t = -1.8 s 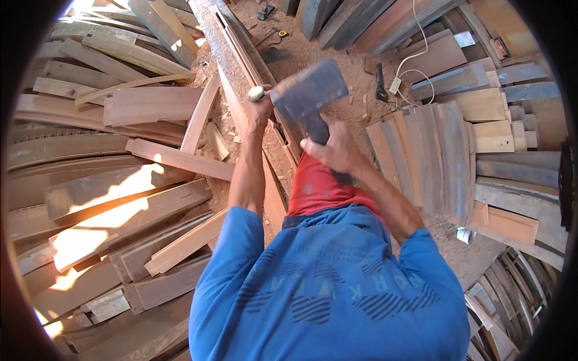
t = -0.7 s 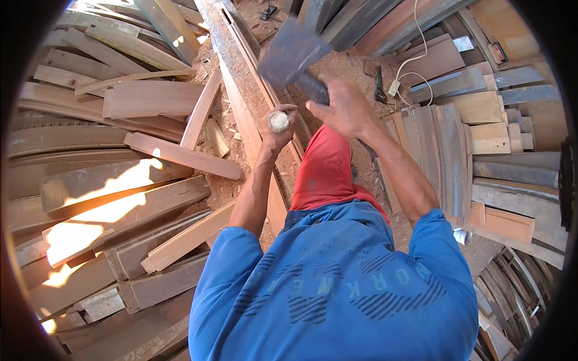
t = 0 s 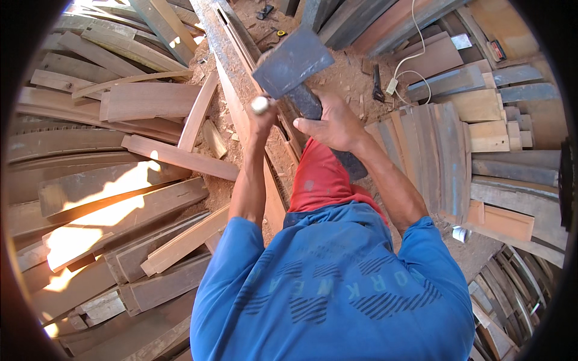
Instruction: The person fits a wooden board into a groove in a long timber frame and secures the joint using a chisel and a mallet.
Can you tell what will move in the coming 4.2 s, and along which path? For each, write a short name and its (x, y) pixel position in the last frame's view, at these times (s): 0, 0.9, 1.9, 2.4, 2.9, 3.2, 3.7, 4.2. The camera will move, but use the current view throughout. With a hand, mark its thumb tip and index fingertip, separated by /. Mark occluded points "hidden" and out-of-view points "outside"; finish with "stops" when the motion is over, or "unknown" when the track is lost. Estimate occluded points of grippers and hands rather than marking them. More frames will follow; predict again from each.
dark hatchet-style mallet: (298, 81) (427, 50) (291, 102) (381, 42) (312, 52) (292, 117) (390, 52) (434, 64)
dark-handled chisel with pale end: (261, 106) (278, 98) (285, 129) (276, 105) (278, 123) (280, 134) (273, 91) (287, 94)
left hand: (276, 101)/(274, 99) (293, 93)/(291, 91) (296, 130)/(290, 120) (292, 101)/(292, 99) (294, 118)/(293, 112) (294, 120)/(292, 115) (291, 87)/(289, 84) (301, 93)/(301, 92)
right hand: (300, 121)/(306, 114) (368, 79)/(379, 79) (309, 134)/(312, 121) (335, 79)/(345, 78) (304, 94)/(312, 81) (314, 130)/(314, 117) (344, 85)/(356, 84) (379, 76)/(386, 85)

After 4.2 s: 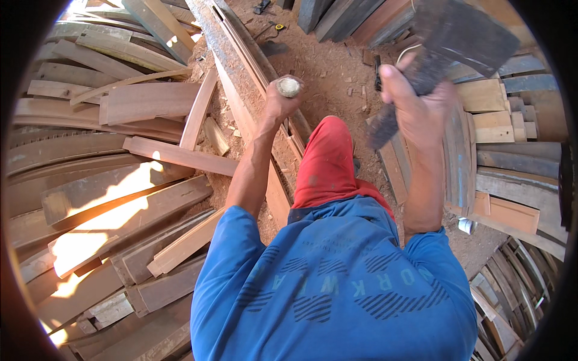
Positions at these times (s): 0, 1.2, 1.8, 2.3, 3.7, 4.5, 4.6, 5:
dark hatchet-style mallet: (441, 56) (366, 47) (300, 92) (383, 42) (289, 105) (400, 41) (407, 42) (443, 34)
dark-handled chisel with pale end: (288, 88) (297, 88) (279, 107) (276, 93) (276, 125) (266, 99) (276, 113) (278, 100)
left hand: (303, 87)/(302, 85) (308, 90)/(309, 85) (296, 101)/(294, 96) (292, 90)/(293, 87) (291, 115)/(289, 105) (280, 92)/(280, 89) (290, 101)/(290, 97) (292, 94)/(292, 91)
right hand: (383, 68)/(390, 77) (340, 78)/(345, 81) (318, 108)/(324, 98) (350, 79)/(360, 83) (315, 120)/(317, 108) (354, 80)/(367, 81) (357, 80)/(370, 79) (372, 62)/(384, 63)

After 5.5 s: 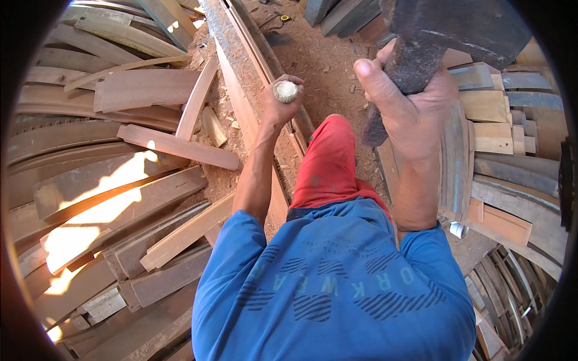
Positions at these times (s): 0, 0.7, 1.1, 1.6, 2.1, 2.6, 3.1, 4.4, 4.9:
dark hatchet-style mallet: (432, 36) (303, 87) (329, 45) (447, 57) (356, 52) (339, 52) (340, 42) (288, 89) (291, 94)
dark-handled chisel with pale end: (285, 92) (283, 114) (270, 103) (273, 78) (284, 93) (274, 100) (277, 78) (270, 105) (277, 113)
left hand: (302, 88)/(302, 86) (300, 113)/(297, 104) (293, 97)/(293, 94) (295, 71)/(294, 70) (300, 89)/(299, 84) (294, 96)/(293, 91) (292, 74)/(286, 71) (263, 92)/(270, 84) (293, 103)/(286, 94)
right hand: (361, 64)/(373, 68) (313, 112)/(314, 93) (326, 96)/(336, 85) (391, 82)/(402, 86) (337, 90)/(347, 83) (312, 89)/(319, 73) (325, 95)/(337, 89) (316, 111)/(318, 97) (316, 107)/(318, 93)

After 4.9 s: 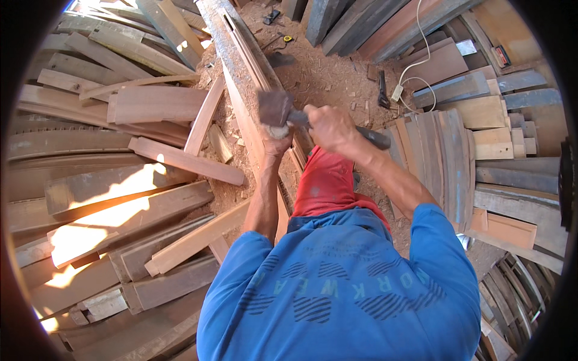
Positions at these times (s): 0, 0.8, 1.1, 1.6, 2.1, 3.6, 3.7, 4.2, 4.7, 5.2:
dark hatchet-style mallet: (287, 113) (332, 152) (365, 171) (381, 179) (393, 149) (299, 126) (299, 122) (243, 71) outside outside
dark-handled chisel with pale end: (278, 132) (273, 103) (296, 152) (293, 154) (287, 155) (265, 227) stops
narrow chisel with pale wooden handle: hidden hidden hidden hidden hidden (307, 210) (304, 213) (220, 196) (232, 136) (249, 130)
left hand: (291, 122)/(285, 114) (284, 106)/(283, 102) (304, 144)/(302, 139) (300, 153)/(291, 156) (292, 154)/(288, 158) (314, 215)/(303, 218) (311, 215)/(300, 217) (225, 185)/(217, 191) (238, 121)/(237, 124) (262, 112)/(254, 119)
right hand: (311, 125)/(312, 111) (312, 178)/(314, 169) (337, 191)/(342, 185) (351, 191)/(357, 188) (376, 173)/(380, 173) (300, 149)/(306, 144) (300, 147)/(306, 142) (247, 105)/(252, 100) outside outside

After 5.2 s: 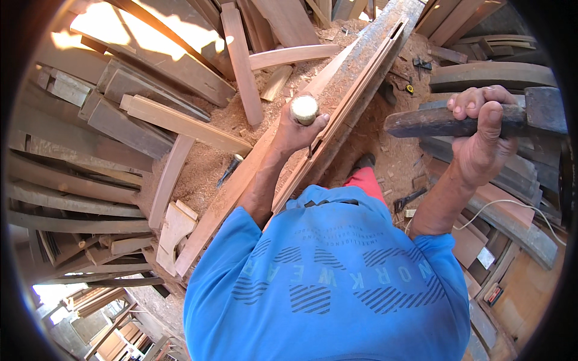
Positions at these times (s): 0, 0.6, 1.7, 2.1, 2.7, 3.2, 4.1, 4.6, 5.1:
dark hatchet-style mallet: (510, 119) (368, 94) (475, 129) (493, 150) (512, 159) (524, 108) (408, 167) (404, 172) (397, 165)
narrow chisel with pale wooden handle: (304, 114) (318, 128) (306, 100) (309, 106) (332, 140) (332, 126) (344, 90) (358, 77) (358, 72)
left hand: (329, 116)/(318, 112) (334, 136)/(333, 130) (334, 99)/(322, 97) (332, 108)/(323, 107) (349, 147)/(342, 140) (348, 135)/(342, 128) (360, 96)/(356, 96) (366, 83)/(362, 79) (367, 78)/(357, 71)
right hand: (496, 107)/(488, 89) (361, 123)/(372, 109) (421, 140)/(429, 130) (438, 150)/(447, 135) (431, 132)/(443, 118) (437, 110)/(445, 101) (384, 175)/(386, 183) (381, 179)/(385, 186) (373, 177)/(378, 182)

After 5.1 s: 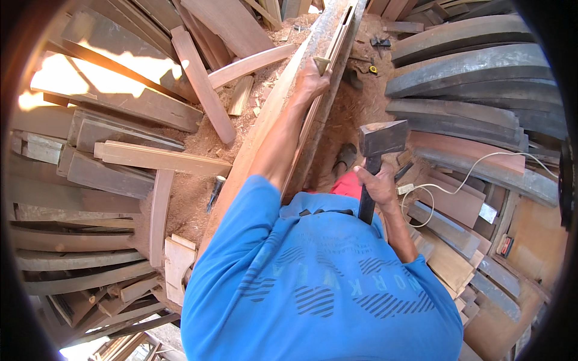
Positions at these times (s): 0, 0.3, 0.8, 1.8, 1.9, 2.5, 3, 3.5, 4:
dark hatchet-style mallet: (377, 151) (374, 156) (425, 94) (369, 104) (372, 103) (374, 122) (438, 108) (455, 135) (421, 103)
narrow chisel with pale wooden handle: (320, 68) (308, 67) (262, 105) (294, 110) (296, 106) (289, 118) (283, 105) (313, 152) (309, 129)
left hand: (329, 72)/(318, 66) (324, 69)/(314, 66) (287, 99)/(276, 95) (313, 115)/(305, 115) (313, 109)/(306, 110) (318, 115)/(300, 107) (308, 98)/(296, 97) (330, 143)/(319, 137) (327, 128)/(321, 121)
right hand: (357, 168)/(362, 172) (354, 172)/(361, 174) (377, 110)/(384, 111) (344, 135)/(351, 135) (342, 136)/(349, 137) (347, 146)/(354, 148) (391, 123)/(399, 117) (385, 130)/(394, 126) (362, 117)/(368, 107)

